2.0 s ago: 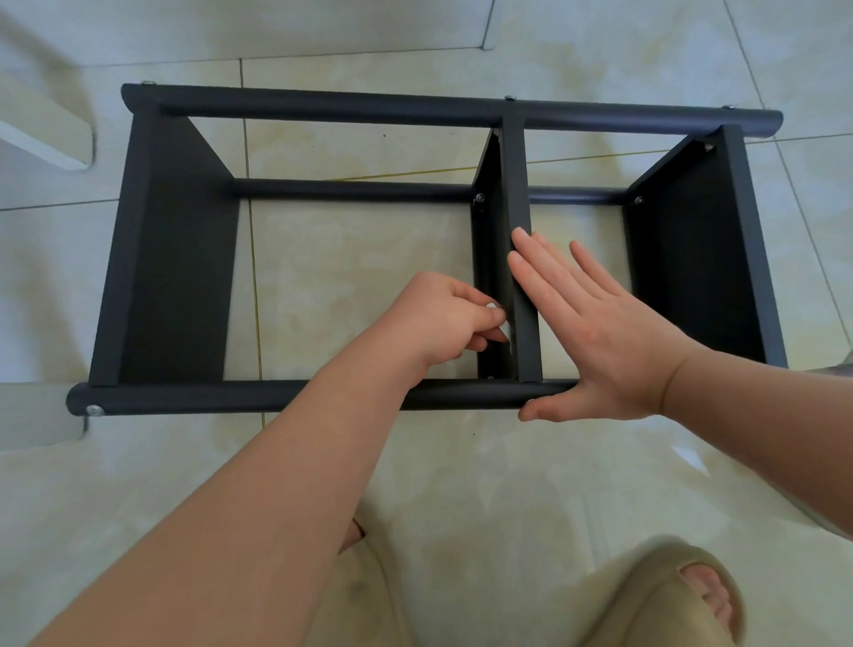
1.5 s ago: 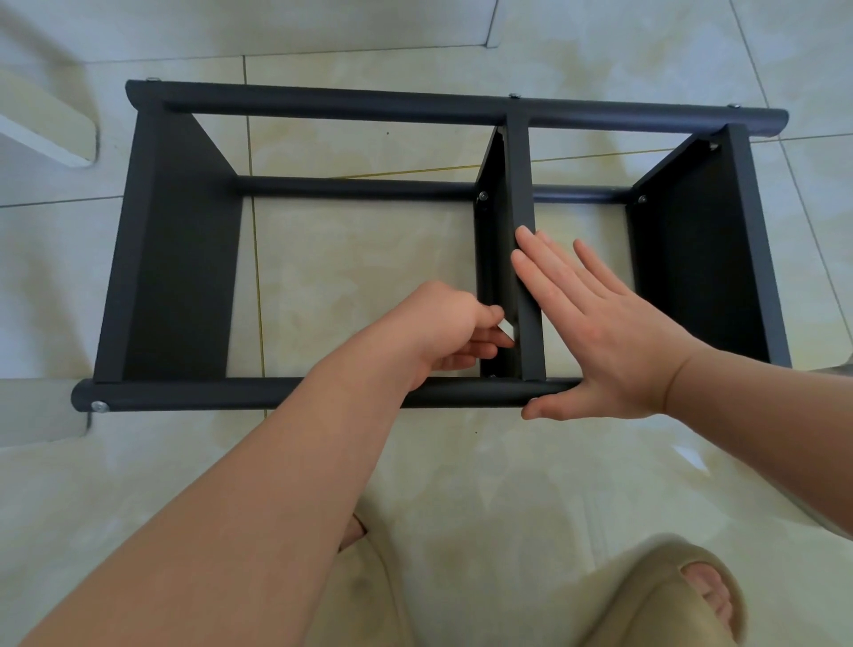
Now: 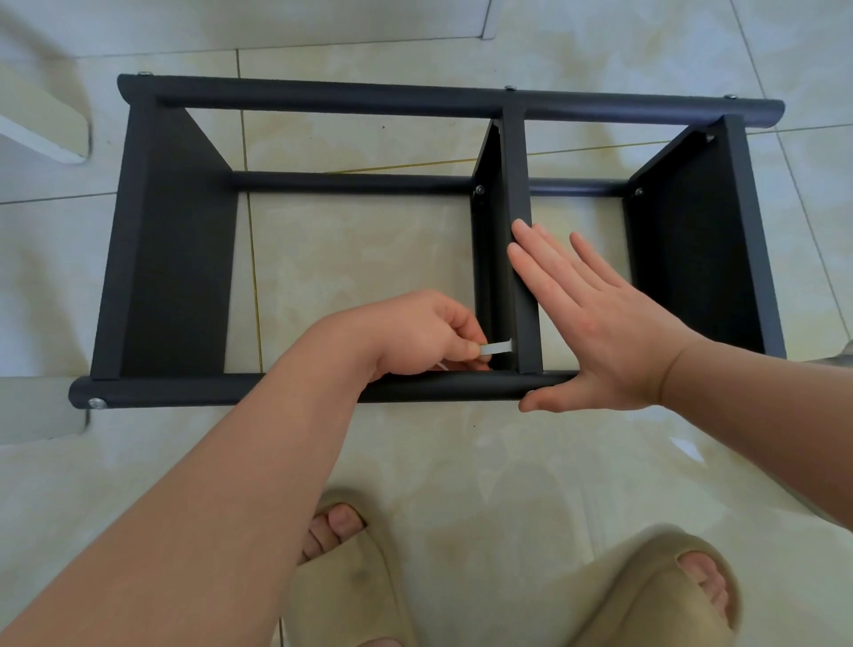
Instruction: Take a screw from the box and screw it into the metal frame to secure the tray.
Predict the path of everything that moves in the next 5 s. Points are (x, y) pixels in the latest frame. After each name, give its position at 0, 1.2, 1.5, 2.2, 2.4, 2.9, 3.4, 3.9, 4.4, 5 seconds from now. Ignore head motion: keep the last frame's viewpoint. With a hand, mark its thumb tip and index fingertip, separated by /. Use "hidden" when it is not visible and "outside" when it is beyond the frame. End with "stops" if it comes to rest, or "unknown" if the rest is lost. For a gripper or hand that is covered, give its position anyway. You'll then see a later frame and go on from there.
small silver wrench: (493, 348) (500, 320) (503, 302) (505, 319) (503, 319) (500, 328) (494, 338) (492, 347) (495, 354) (500, 334)
left hand: (474, 351)/(484, 360) (492, 299)/(505, 302) (498, 283)/(503, 288) (496, 303)/(500, 318) (493, 305)/(501, 318) (485, 316)/(494, 327) (473, 331)/(488, 344) (471, 351)/(485, 359) (479, 363)/(487, 371) (497, 313)/(499, 318)

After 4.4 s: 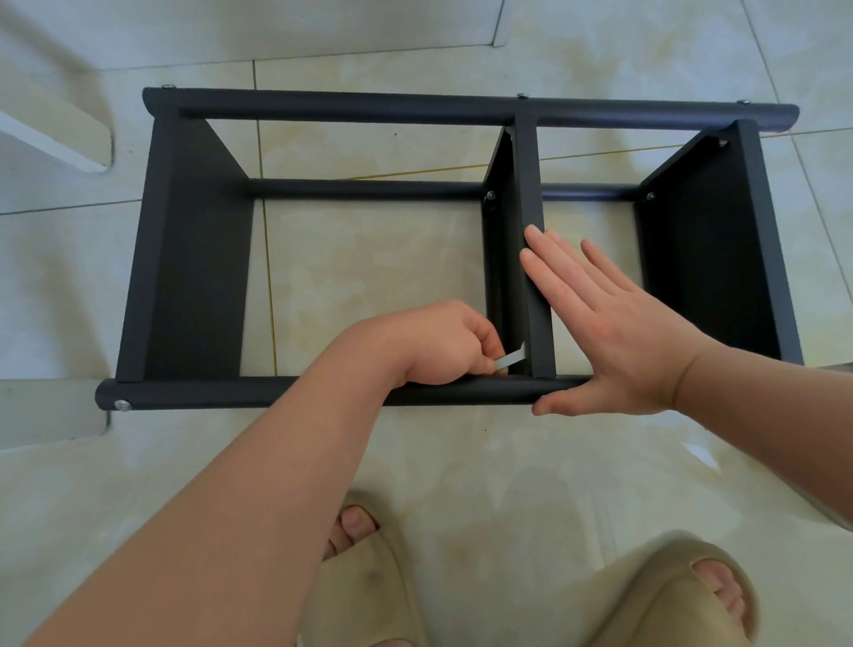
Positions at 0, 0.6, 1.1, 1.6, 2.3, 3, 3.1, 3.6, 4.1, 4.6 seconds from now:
small silver wrench: (508, 359) (513, 339) (515, 312) (516, 318) (511, 331) (509, 346) (510, 349) (514, 360) (511, 351) (516, 318)
left hand: (491, 367)/(500, 375) (510, 318)/(511, 323) (510, 294)/(514, 300) (509, 300)/(513, 313) (497, 317)/(510, 330) (490, 340)/(505, 354) (491, 345)/(507, 360) (502, 363)/(507, 376) (497, 345)/(509, 346) (513, 302)/(516, 294)

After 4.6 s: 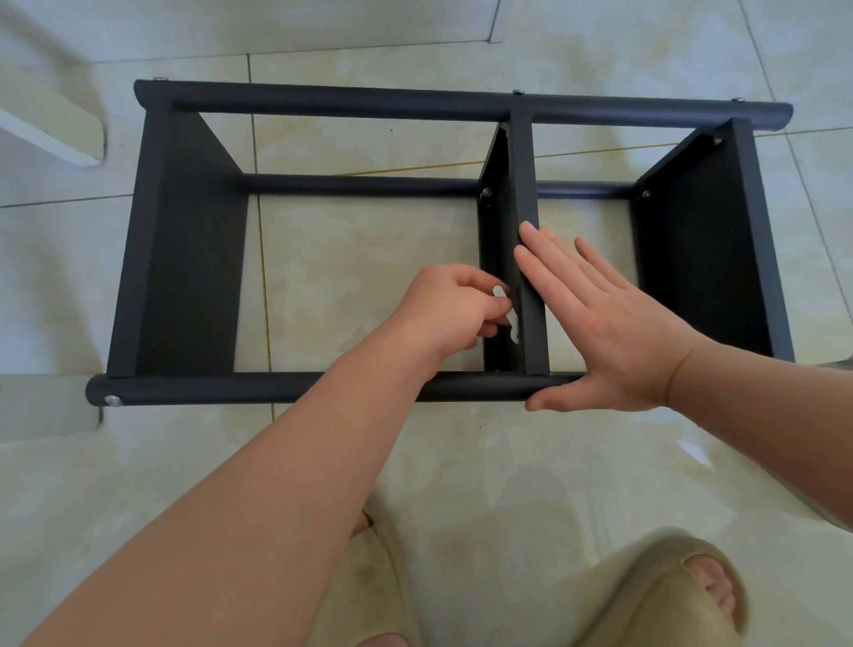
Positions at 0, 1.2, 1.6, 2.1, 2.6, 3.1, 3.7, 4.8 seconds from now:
black metal shelf rack: (504, 240) (503, 240) (504, 240) (504, 240) (504, 240) (502, 244) (510, 249) (560, 399)
small silver wrench: (510, 315) (509, 322) (506, 328) (504, 336) (503, 348) (499, 355) (489, 50) (512, 314)
left hand: (507, 299)/(510, 290) (497, 305)/(506, 318) (491, 314)/(505, 329) (486, 326)/(502, 341) (487, 346)/(501, 359) (467, 359)/(472, 370) (452, 70)/(452, 66) (418, 365)/(428, 345)
right hand: (514, 397)/(519, 248) (514, 396)/(519, 246) (515, 395)/(519, 247) (516, 396)/(518, 248) (514, 396)/(518, 247) (517, 403)/(516, 253) (553, 152)/(556, 77) (708, 457)/(700, 401)

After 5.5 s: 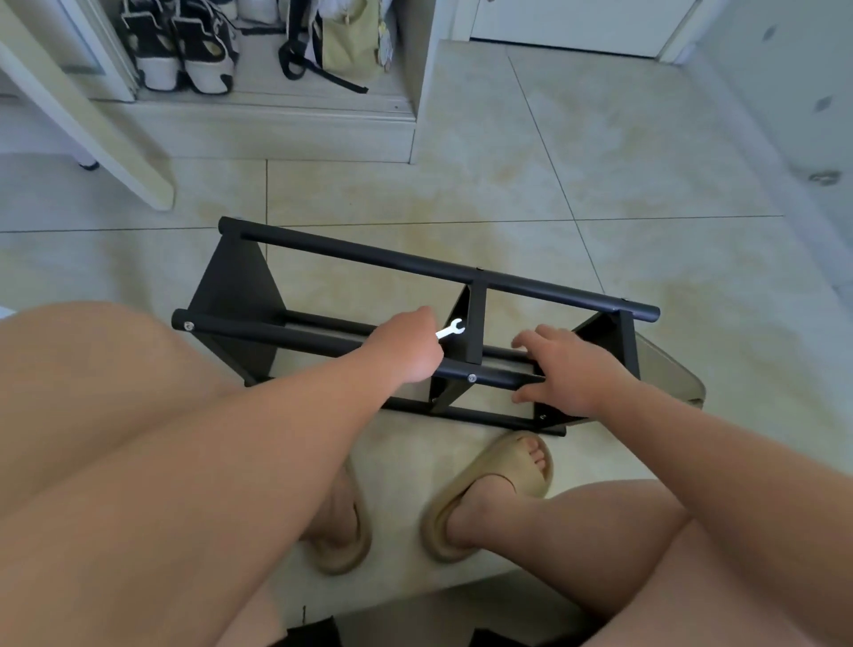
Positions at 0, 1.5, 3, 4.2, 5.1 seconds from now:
black metal shelf rack: (456, 350) (465, 335) stops
left hand: (425, 337)/(428, 336) (457, 317)/(458, 319) (453, 320)/(457, 330) (444, 340)/(453, 351) (443, 333)/(451, 338)
right hand: (509, 396)/(512, 346) (463, 373)/(467, 282) stops

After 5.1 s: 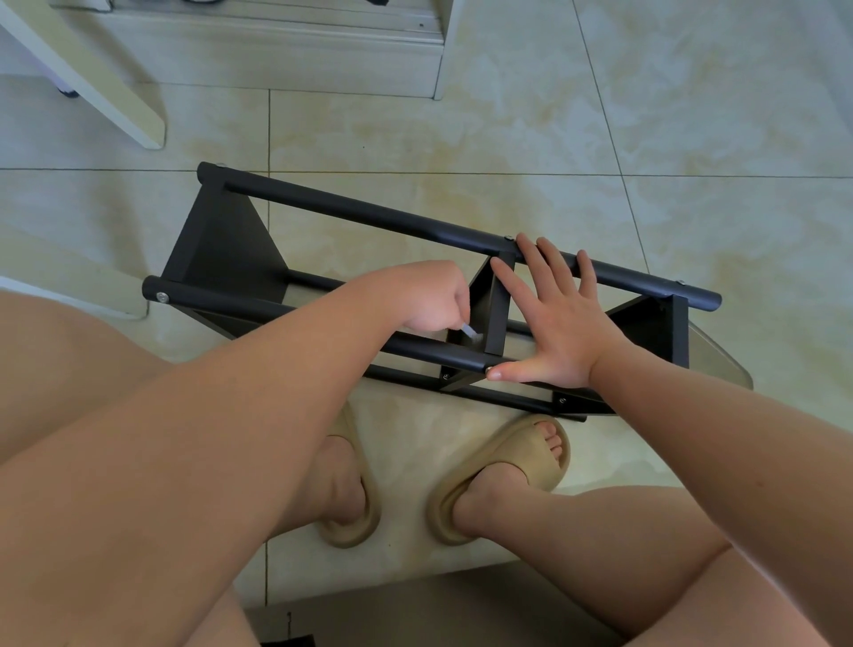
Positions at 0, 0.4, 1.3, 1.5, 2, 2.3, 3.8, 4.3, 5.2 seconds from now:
small silver wrench: (468, 330) (479, 318) (480, 316) (478, 318) (477, 321) (474, 327) (474, 326) (477, 313) (481, 310)
left hand: (462, 318)/(471, 325) (480, 308)/(477, 309) (475, 302)/(477, 314) (469, 306)/(476, 318) (468, 307)/(475, 315) (459, 316)/(473, 328) (465, 315)/(475, 327) (481, 301)/(480, 305) (469, 292)/(476, 303)

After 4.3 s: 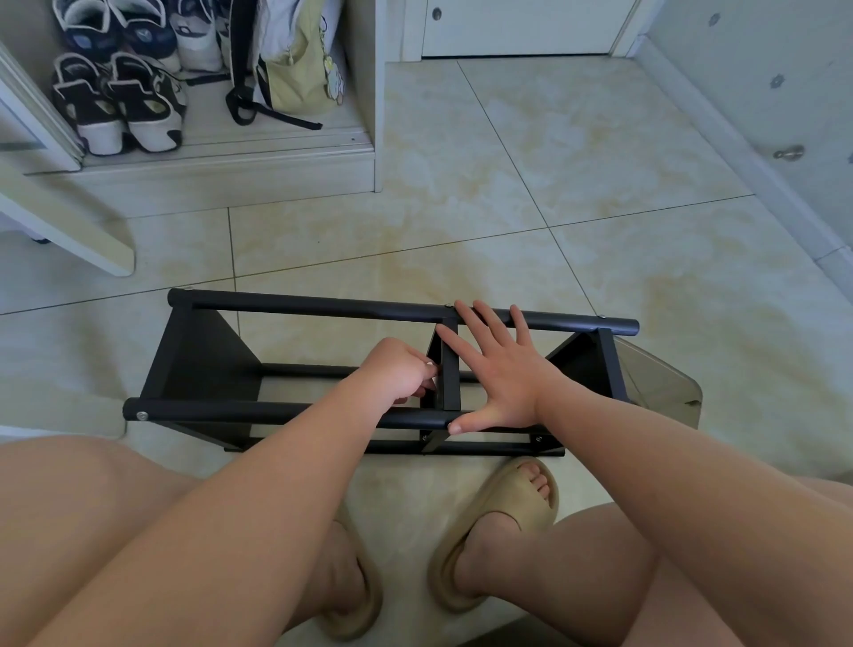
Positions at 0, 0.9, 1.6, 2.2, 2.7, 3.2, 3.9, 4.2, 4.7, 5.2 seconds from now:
small silver wrench: (433, 375) (436, 371) (435, 380) (432, 391) (432, 397) (428, 393) (436, 375) stops
left hand: (434, 364)/(436, 366) (424, 357)/(431, 365) (424, 366)/(433, 375) (420, 384)/(430, 395) (420, 396)/(427, 404) (413, 388)/(427, 391) (435, 361)/(435, 360) (428, 353)/(431, 354) (428, 352)/(432, 356) (428, 357)/(431, 361)

